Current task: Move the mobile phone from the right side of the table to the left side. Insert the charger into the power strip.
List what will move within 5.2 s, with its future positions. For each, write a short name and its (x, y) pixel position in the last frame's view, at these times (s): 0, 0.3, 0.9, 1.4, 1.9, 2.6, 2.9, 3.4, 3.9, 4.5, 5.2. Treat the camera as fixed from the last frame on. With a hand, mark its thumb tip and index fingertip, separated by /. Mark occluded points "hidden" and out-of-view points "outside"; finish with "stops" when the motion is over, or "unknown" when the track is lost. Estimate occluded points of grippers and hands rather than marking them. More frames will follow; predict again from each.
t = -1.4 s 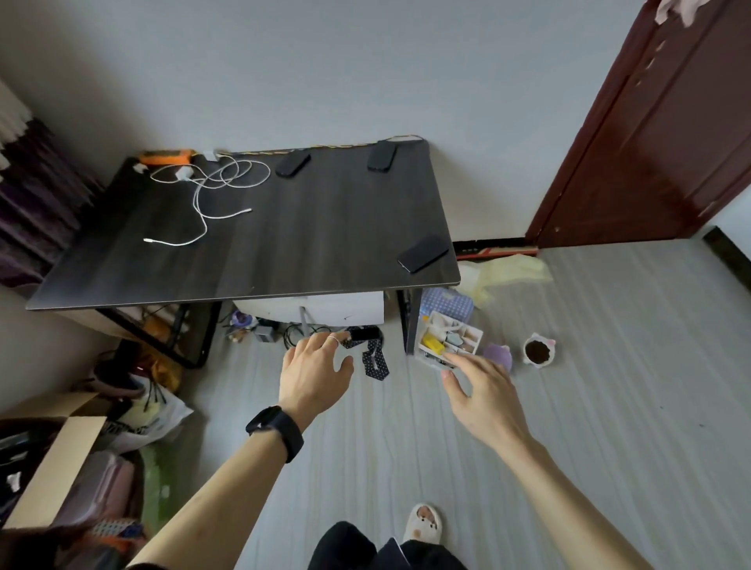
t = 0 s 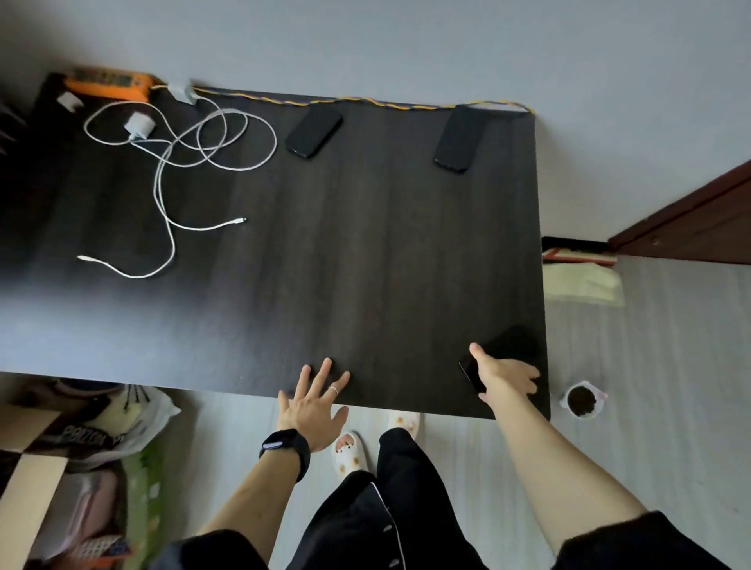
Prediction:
black smartphone: (498, 356) (464, 348) (119, 412) outside outside (23, 305) (29, 305) (20, 312) stops
small white charger plug: (69, 102) (69, 102) (69, 102) (69, 102) (69, 102) (69, 102) (69, 102) (69, 102) (69, 102) (69, 102) (63, 187)
black multi-head charging cable: hidden hidden hidden hidden (22, 156) (22, 156) (22, 156) (22, 156) (22, 156) (20, 175) (38, 237)
left hand: (347, 406)/(345, 370) (336, 392)/(336, 372) (73, 420)/(80, 416) outside outside outside outside (13, 202)/(19, 183) (46, 162)/(50, 153) (34, 183)/(35, 166) (19, 252)/(20, 237)
right hand: (469, 344)/(516, 369) (449, 350)/(478, 350) (91, 427)/(135, 419) (25, 384)/(25, 387) (55, 292)/(69, 257) (70, 284)/(81, 247) (59, 265)/(89, 246) (87, 241)/(105, 218) (96, 241)/(106, 216) (101, 248)/(110, 219) (98, 251)/(107, 222)

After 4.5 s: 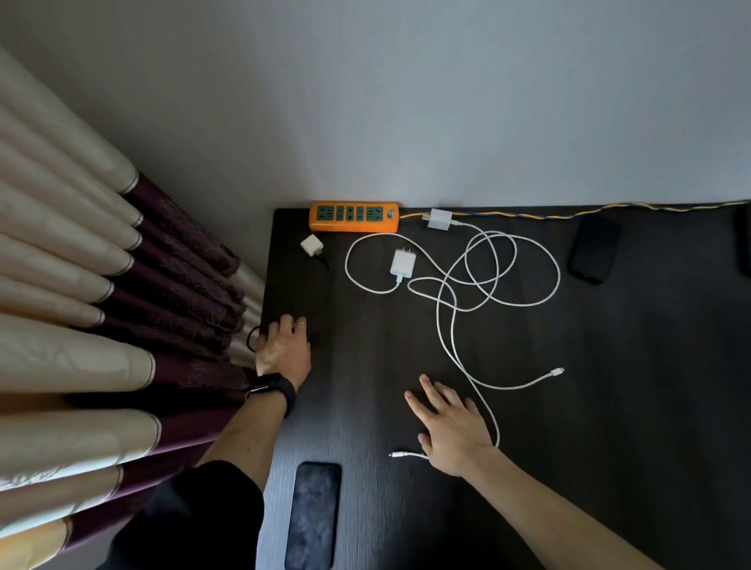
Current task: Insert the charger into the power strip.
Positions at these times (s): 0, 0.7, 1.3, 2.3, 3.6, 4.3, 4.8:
small white charger plug: (311, 244) (333, 347) (340, 383) (324, 237) (313, 214) (320, 212) (319, 208)
black multi-head charging cable: (257, 329) (295, 405) (321, 471) (313, 248) hidden hidden (261, 242)
left hand: (305, 350)/(298, 327) (310, 442)/(313, 425) (316, 452)/(305, 445) (332, 235)/(322, 223) (311, 210)/(314, 201) (318, 208)/(316, 199) (315, 198)/(316, 195)
right hand: (419, 432)/(408, 388) (415, 436)/(410, 393) (345, 411)/(338, 409) (400, 311)/(411, 279) stops

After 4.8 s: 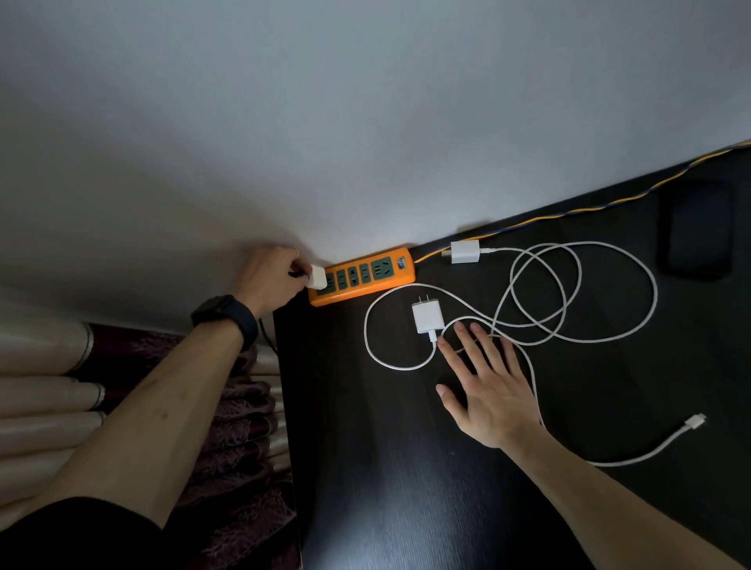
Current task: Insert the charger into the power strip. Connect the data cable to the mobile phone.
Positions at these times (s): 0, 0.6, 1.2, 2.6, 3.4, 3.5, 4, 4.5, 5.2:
black multi-head charging cable: (265, 335) (272, 338) (308, 279) (281, 394) (290, 542) (283, 569) outside outside outside
left hand: (304, 277)/(306, 272) (312, 276)/(310, 268) (317, 281)/(317, 273) (286, 404)/(289, 414) (279, 516)/(273, 477) (249, 536)/(259, 494) outside outside outside
right hand: (443, 385)/(447, 337) (441, 386)/(445, 337) (442, 386)/(446, 338) (443, 382)/(448, 337) (282, 568)/(282, 561) (285, 553)/outside (318, 488)/(308, 498) outside outside

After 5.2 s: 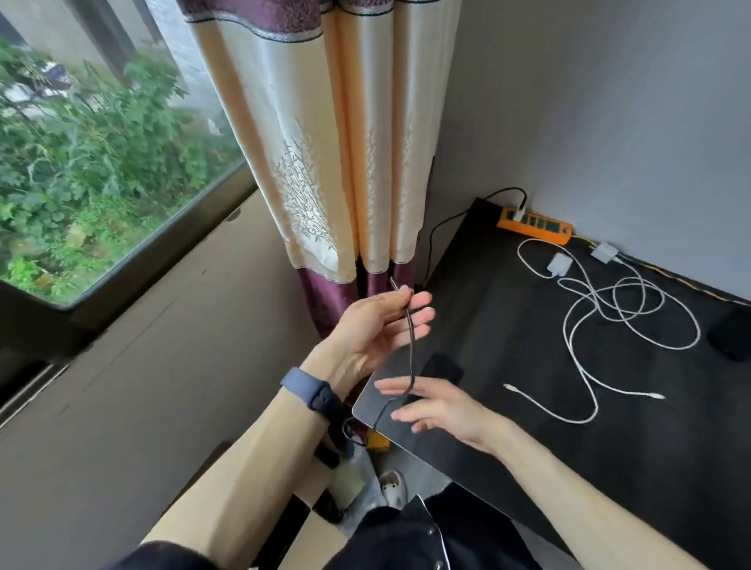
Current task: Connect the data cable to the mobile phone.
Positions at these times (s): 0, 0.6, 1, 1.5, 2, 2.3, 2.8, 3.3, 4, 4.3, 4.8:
black multi-head charging cable: (411, 329) (484, 359) (418, 434) (460, 515) (438, 508) (474, 535) (498, 526) (528, 521) (469, 524) (466, 494) (481, 494)
left hand: (411, 295)/(419, 297) (473, 446)/(472, 460) (358, 366)/(370, 370) (451, 512)/(455, 495) (355, 491)/(350, 491) (454, 556)/(456, 508) (482, 548)/(473, 546) (520, 526)/(519, 538) (440, 475)/(443, 487) (439, 417)/(405, 383) (439, 414)/(406, 376)
right hand: (401, 410)/(379, 389) (524, 321)/(499, 331) (460, 490)/(457, 543) (465, 510)/(467, 541) (529, 537)/outside (503, 549)/(497, 563) (534, 520)/(532, 516) (539, 519)/(546, 506) (506, 465)/(496, 473) (488, 451)/(479, 459) (487, 450)/(487, 453)

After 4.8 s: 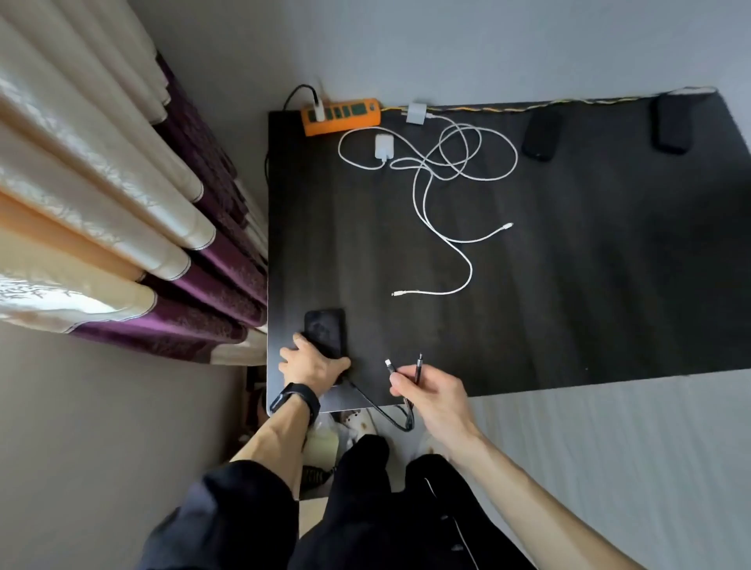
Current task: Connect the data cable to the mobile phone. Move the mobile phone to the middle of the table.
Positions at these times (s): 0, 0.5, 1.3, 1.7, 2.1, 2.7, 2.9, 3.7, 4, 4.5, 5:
black smartphone: (325, 337) (330, 312) (368, 326) (377, 329) (373, 324) (364, 324) (352, 320) (349, 332) (343, 332) (304, 349) (305, 333)
black multi-head charging cable: (406, 421) (442, 523) outside outside outside outside outside outside (521, 556) (287, 447) (303, 409)
left hand: (348, 360)/(300, 346) (326, 329)/(332, 334) (372, 338)/(367, 337) (383, 340)/(368, 337) (388, 343)/(371, 319) (353, 298)/(354, 276) (355, 287)/(322, 267) (349, 309)/(319, 304) (352, 327)/(338, 312) (311, 353)/(299, 336) (326, 344)/(289, 321)
right hand: (393, 379)/(394, 380) (397, 368)/(395, 375) (424, 358)/(420, 362) (432, 356)/(428, 360) (433, 363)/(430, 371) (418, 378)/(410, 382) (425, 368)/(424, 368) (423, 359)/(422, 370) (392, 377)/(393, 377) (419, 389)/(428, 352) (426, 389)/(431, 351)

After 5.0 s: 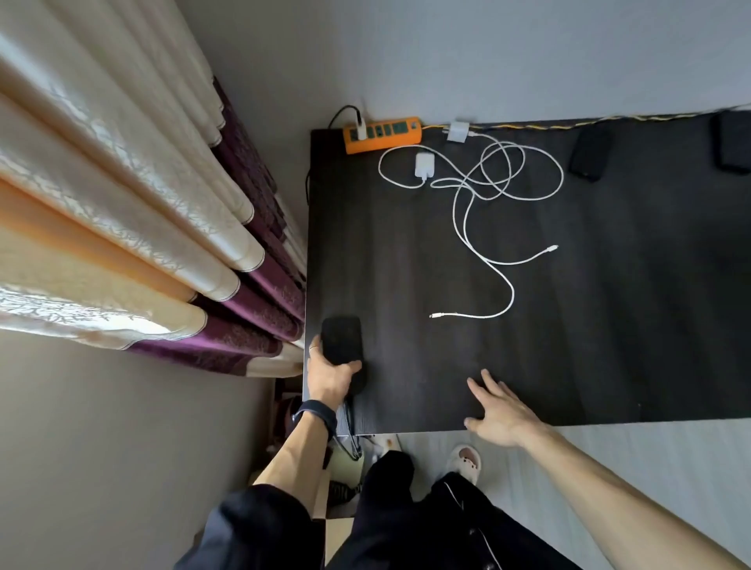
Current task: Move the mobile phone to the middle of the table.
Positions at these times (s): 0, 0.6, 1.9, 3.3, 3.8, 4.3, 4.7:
black smartphone: (343, 353) (360, 348) (362, 354) (343, 357) (338, 345) stops
black multi-head charging cable: (353, 444) (325, 416) (345, 455) (354, 430) stops
left hand: (364, 365)/(327, 339) (382, 374)/(335, 346) (348, 400)/(337, 400) (362, 397)/(344, 366) (395, 393)/(391, 367) (591, 315)/(583, 282) (636, 253)/(629, 223)
right hand: (465, 418)/(470, 377) (465, 420)/(470, 377) (466, 427)/(471, 379) (462, 420)/(471, 380) (495, 391)/(494, 377) outside/(740, 285) (724, 274)/(724, 257)

